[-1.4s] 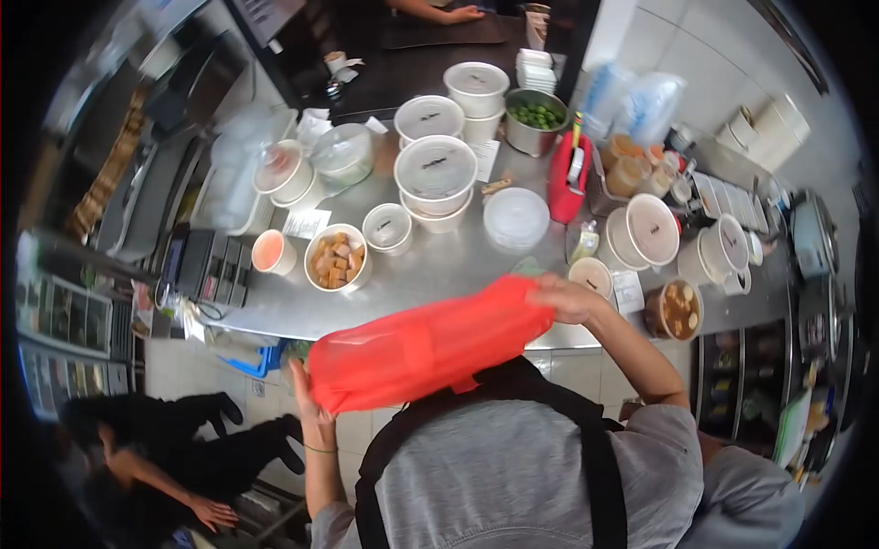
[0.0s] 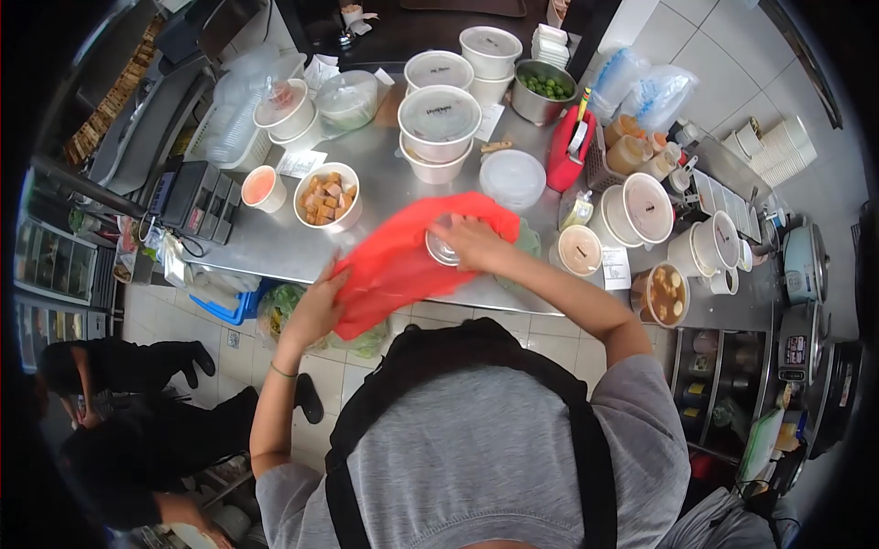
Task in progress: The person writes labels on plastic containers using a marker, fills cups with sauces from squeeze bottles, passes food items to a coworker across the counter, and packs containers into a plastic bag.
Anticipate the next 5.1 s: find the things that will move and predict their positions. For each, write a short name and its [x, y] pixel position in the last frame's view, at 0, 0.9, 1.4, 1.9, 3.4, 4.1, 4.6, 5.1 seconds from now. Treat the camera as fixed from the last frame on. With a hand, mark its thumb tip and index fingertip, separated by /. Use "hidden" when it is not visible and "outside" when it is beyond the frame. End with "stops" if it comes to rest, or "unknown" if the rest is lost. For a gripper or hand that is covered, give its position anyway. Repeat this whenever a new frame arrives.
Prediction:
red plastic bag: [405, 264] [444, 250] [444, 248] [434, 244] [441, 234] [470, 212] [411, 231] [414, 231]
small white lidded cup: [445, 242] [458, 215] [458, 215] [458, 215] hidden hidden hidden hidden
small lidded cup of pale orange sauce: [577, 251] [577, 251] [568, 248] [498, 259] [463, 205] stops
stack of large white lidded tubs: [639, 211] [639, 211] [639, 211] [639, 211] [643, 209] [404, 246] [388, 235] [394, 233]
left hand: [351, 300]/[359, 266] [437, 295]/[437, 254] [404, 258]/[402, 218] [395, 252]/[399, 208] [384, 266]/[386, 224] [365, 278]/[365, 248] [337, 235]/[344, 185] [454, 311]/[459, 290]
right hand: [464, 267]/[429, 228] [511, 219]/[513, 203] [591, 254]/[590, 260] [532, 250]/[537, 256] [651, 239]/[645, 242] [436, 254]/[437, 236] [435, 255]/[434, 255] [569, 216]/[575, 193]

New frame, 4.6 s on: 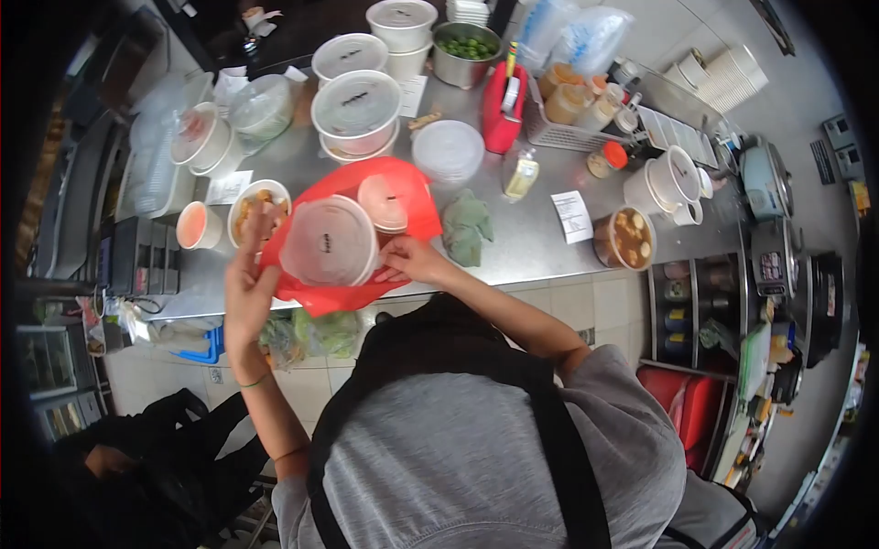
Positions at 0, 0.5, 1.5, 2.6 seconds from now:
red plastic bag: [350, 240] [355, 236] [402, 229] [385, 258]
small clear condiment packet: [521, 174] [516, 182] [412, 246] hidden
white paper receipt: [571, 215] [571, 215] [571, 215] [341, 273]
left hand: [274, 268]/[268, 212] [416, 307]/[416, 285] [400, 293]/[391, 261] [300, 293]/[242, 247]
right hand: [383, 253]/[381, 252] [515, 178]/[517, 154] [549, 200]/[553, 184] [379, 258]/[352, 254]

